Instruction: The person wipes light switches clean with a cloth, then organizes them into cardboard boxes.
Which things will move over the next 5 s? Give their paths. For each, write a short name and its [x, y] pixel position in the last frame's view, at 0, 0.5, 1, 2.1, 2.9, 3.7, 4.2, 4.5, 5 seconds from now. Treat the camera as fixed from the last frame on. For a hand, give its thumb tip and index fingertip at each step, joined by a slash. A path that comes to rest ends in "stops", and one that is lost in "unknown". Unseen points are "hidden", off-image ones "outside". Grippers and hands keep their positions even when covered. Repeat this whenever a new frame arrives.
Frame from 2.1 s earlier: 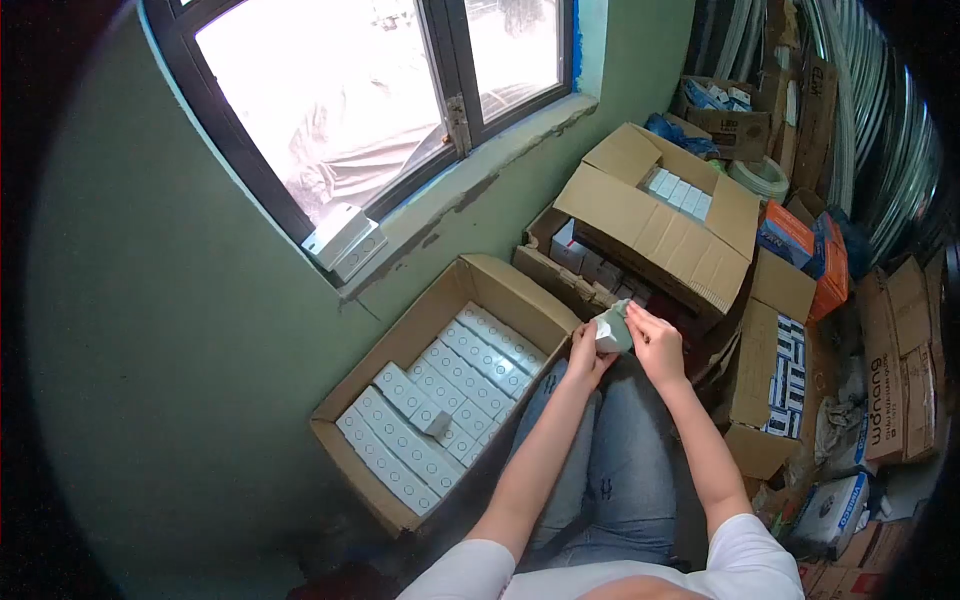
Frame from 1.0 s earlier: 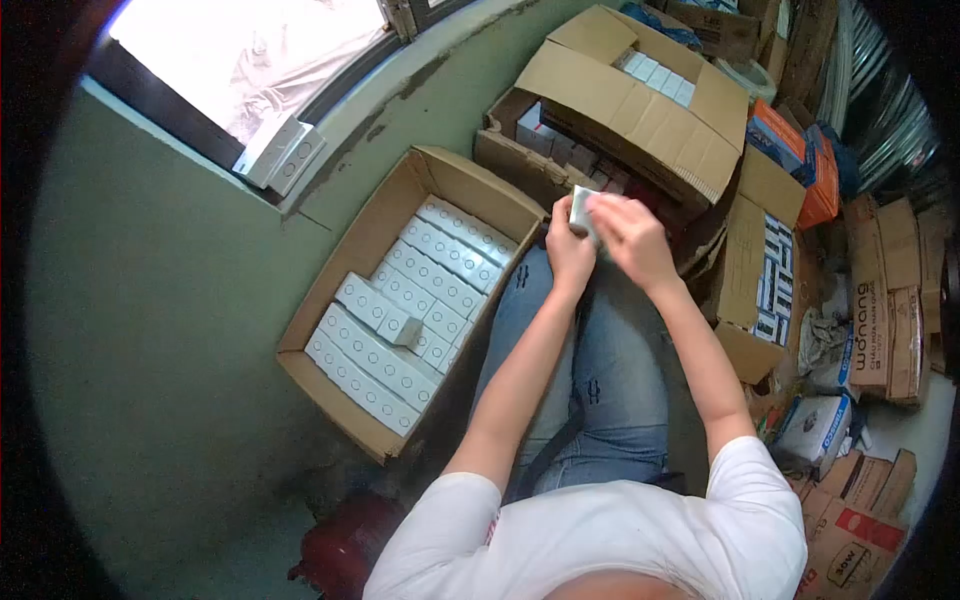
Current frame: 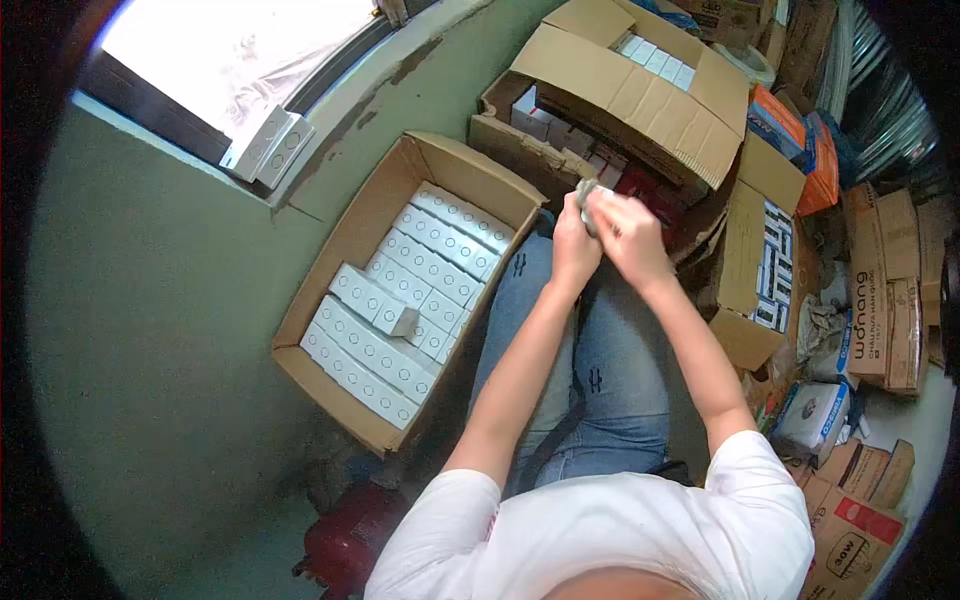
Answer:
light green cloth: [586, 202] [582, 207] [591, 201] [578, 185] [582, 204] [636, 254] [610, 221] [630, 214] [600, 220]
white plastic switch box: [597, 202] [593, 200] [592, 199] [582, 211] [575, 219] [595, 222] [592, 178] [592, 190] [594, 196]
left hand: [606, 219]/[589, 195] [597, 214]/[579, 194] [582, 204]/[588, 180] [568, 190]/[577, 199] [544, 186]/[566, 205] [614, 233]/[610, 244] [582, 199]/[571, 188] [581, 197]/[561, 174] [569, 199]/[568, 185]
right hand: [594, 215]/[592, 197] [590, 234]/[588, 215] [601, 225]/[597, 205] [586, 186]/[590, 184] [591, 200]/[582, 195] [617, 218]/[606, 229] [608, 208]/[613, 204] [621, 202]/[626, 192] [599, 230]/[597, 203]

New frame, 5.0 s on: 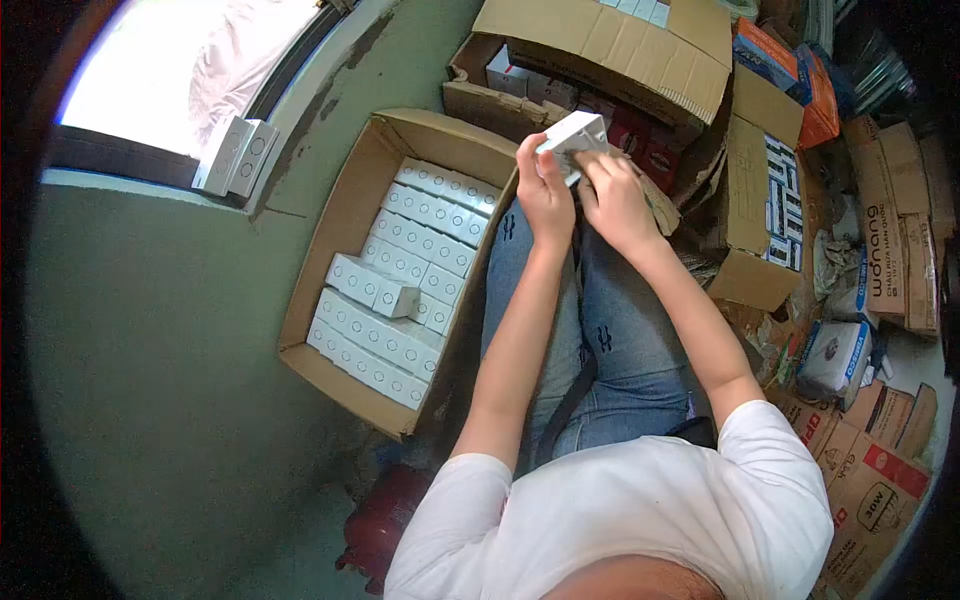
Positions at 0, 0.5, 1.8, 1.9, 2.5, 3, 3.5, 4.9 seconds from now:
light green cloth: [585, 168] [603, 169] [578, 177] [578, 176] [593, 172] [594, 160] [599, 170] [617, 166]
white plastic switch box: [573, 144] [578, 149] [590, 146] [587, 145] [591, 151] [591, 163] stops
left hand: [546, 150]/[544, 136] [545, 149]/[547, 137] [542, 149]/[559, 134] [536, 151]/[555, 133] [562, 152]/[568, 139] [573, 151]/[577, 140] [572, 149]/[574, 141] [570, 155]/[568, 143]
right hand: [585, 179]/[579, 151] [597, 172]/[598, 147] [569, 155]/[572, 144] [570, 162]/[574, 146] [579, 159]/[599, 147] [595, 165]/[591, 131] [597, 176]/[589, 152] [609, 157]/[617, 149]

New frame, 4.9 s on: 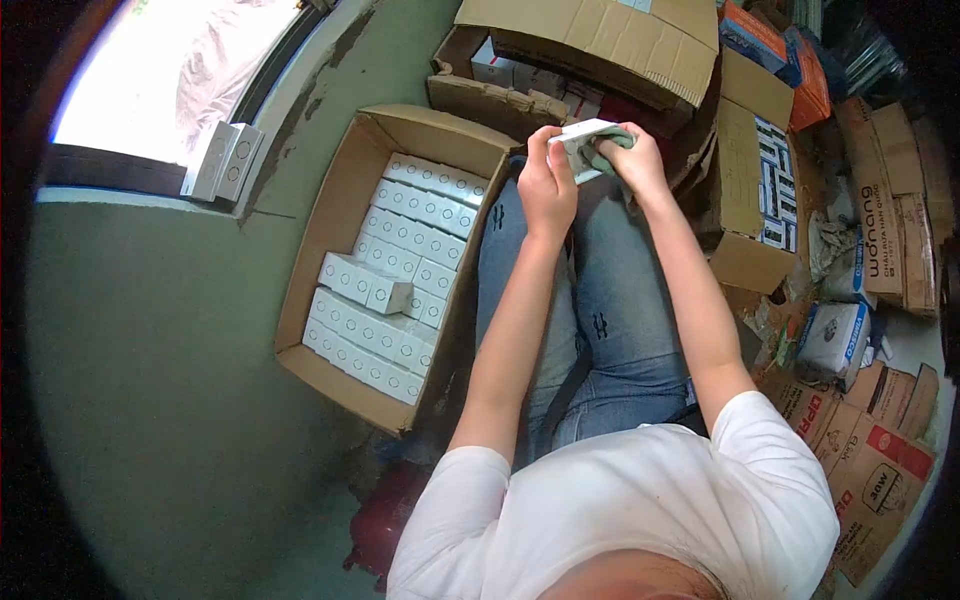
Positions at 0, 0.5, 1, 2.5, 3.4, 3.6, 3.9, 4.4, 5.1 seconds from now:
light green cloth: [605, 151] [602, 155] [598, 158] [609, 175] [608, 156] stops
white plastic switch box: [582, 148] [576, 147] [574, 150] [560, 131] [186, 141] [188, 147] [185, 146] [189, 154] [185, 158]
left hand: [555, 142]/[554, 130] [540, 136]/[547, 132] [536, 137]/[542, 133] [505, 137]/[524, 123] [186, 176]/[171, 151] [183, 179]/[171, 167] [186, 167]/[173, 155] [260, 129]/[255, 133] [258, 143]/[245, 137]
right hand: [596, 143]/[604, 134] [604, 128]/[606, 128] [597, 156]/[594, 129] [595, 152]/[585, 144] [627, 131]/[602, 125] [632, 133]/[607, 127] [629, 133]/[607, 127] [625, 136]/[601, 131] [626, 136]/[601, 134]

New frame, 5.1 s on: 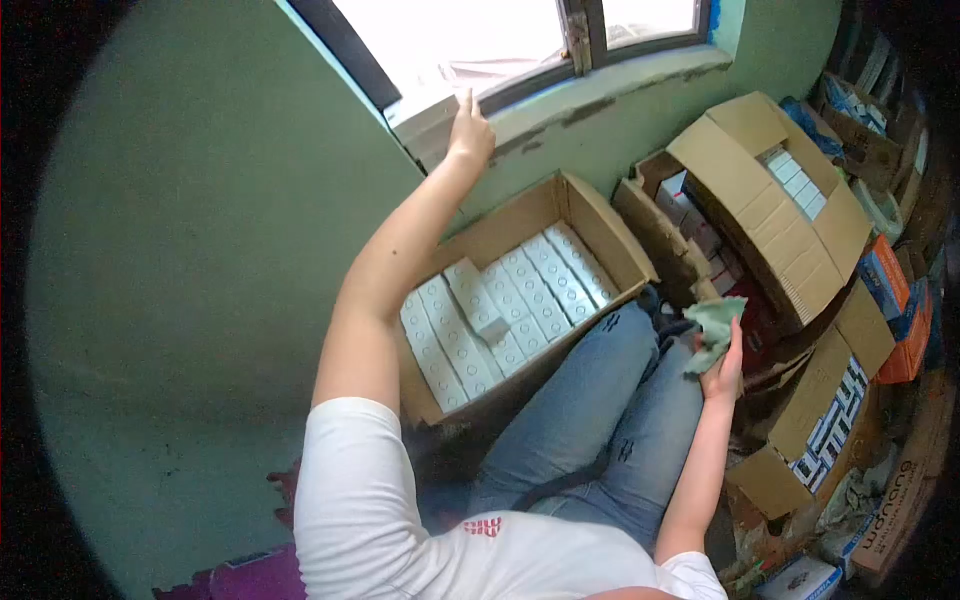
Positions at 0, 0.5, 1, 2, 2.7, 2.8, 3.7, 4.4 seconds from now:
light green cloth: [713, 330] [704, 327] [700, 313] [695, 315] [692, 318] [713, 309] [683, 335] [699, 335]
white plastic switch box: [487, 319] [488, 321] [492, 303] [715, 290] [709, 305] stops
left hand: [480, 141]/[473, 129] [496, 328]/[500, 310] [490, 309]/[483, 283] [691, 269]/[702, 279] [685, 282]/[695, 295] stops
right hand: [737, 320]/[720, 308] [721, 317]/[723, 305] [701, 318]/[700, 303] [693, 329]/[699, 306] [693, 330]/[695, 302] [713, 319]/[720, 291] [688, 341]/[688, 320] [695, 343]/[702, 320]

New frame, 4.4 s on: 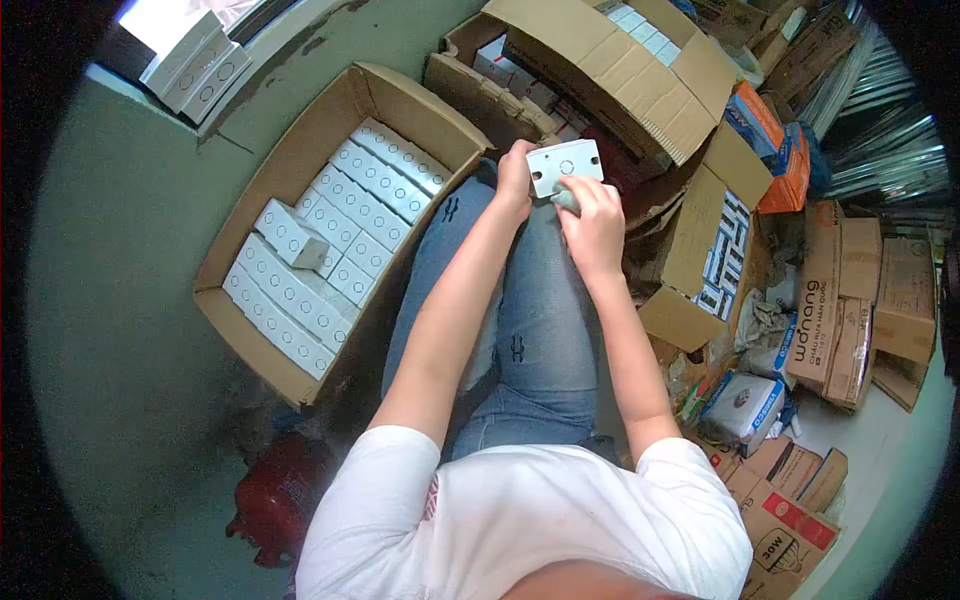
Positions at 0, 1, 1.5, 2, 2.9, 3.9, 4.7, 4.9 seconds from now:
light green cloth: [566, 196] [572, 188] [594, 174] [576, 167] [559, 185] [563, 204] [583, 199] [595, 186]
right hand: [563, 206]/[565, 179] [574, 202]/[574, 170] [598, 183]/[597, 158] [581, 177]/[576, 145] [569, 194]/[558, 166] [566, 212]/[559, 186] [577, 204]/[583, 184] [587, 188]/[598, 170]

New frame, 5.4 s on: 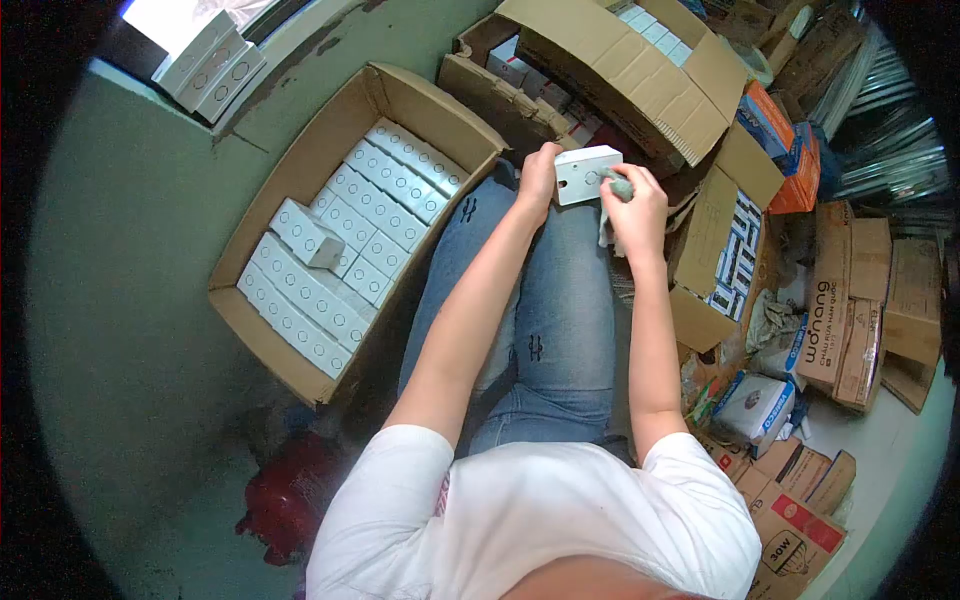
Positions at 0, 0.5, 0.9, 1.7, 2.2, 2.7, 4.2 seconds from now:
light green cloth: [617, 189] [605, 181] [601, 179] [588, 195] [583, 197] [603, 179] [555, 192]
white plastic switch box: [588, 174] [577, 158] [581, 162] [599, 163] [593, 162] [578, 169] [583, 165]
left hand: [553, 144]/[569, 161] [512, 124]/[547, 169] [520, 133]/[556, 171] [548, 135]/[578, 173] [534, 131]/[570, 176] [516, 129]/[547, 181] [514, 128]/[547, 176]
right hand: [610, 182]/[619, 166] [592, 177]/[610, 158] [593, 182]/[602, 155] [584, 204]/[586, 177] [578, 201]/[583, 174] [601, 185]/[602, 155] [559, 205]/[560, 168]

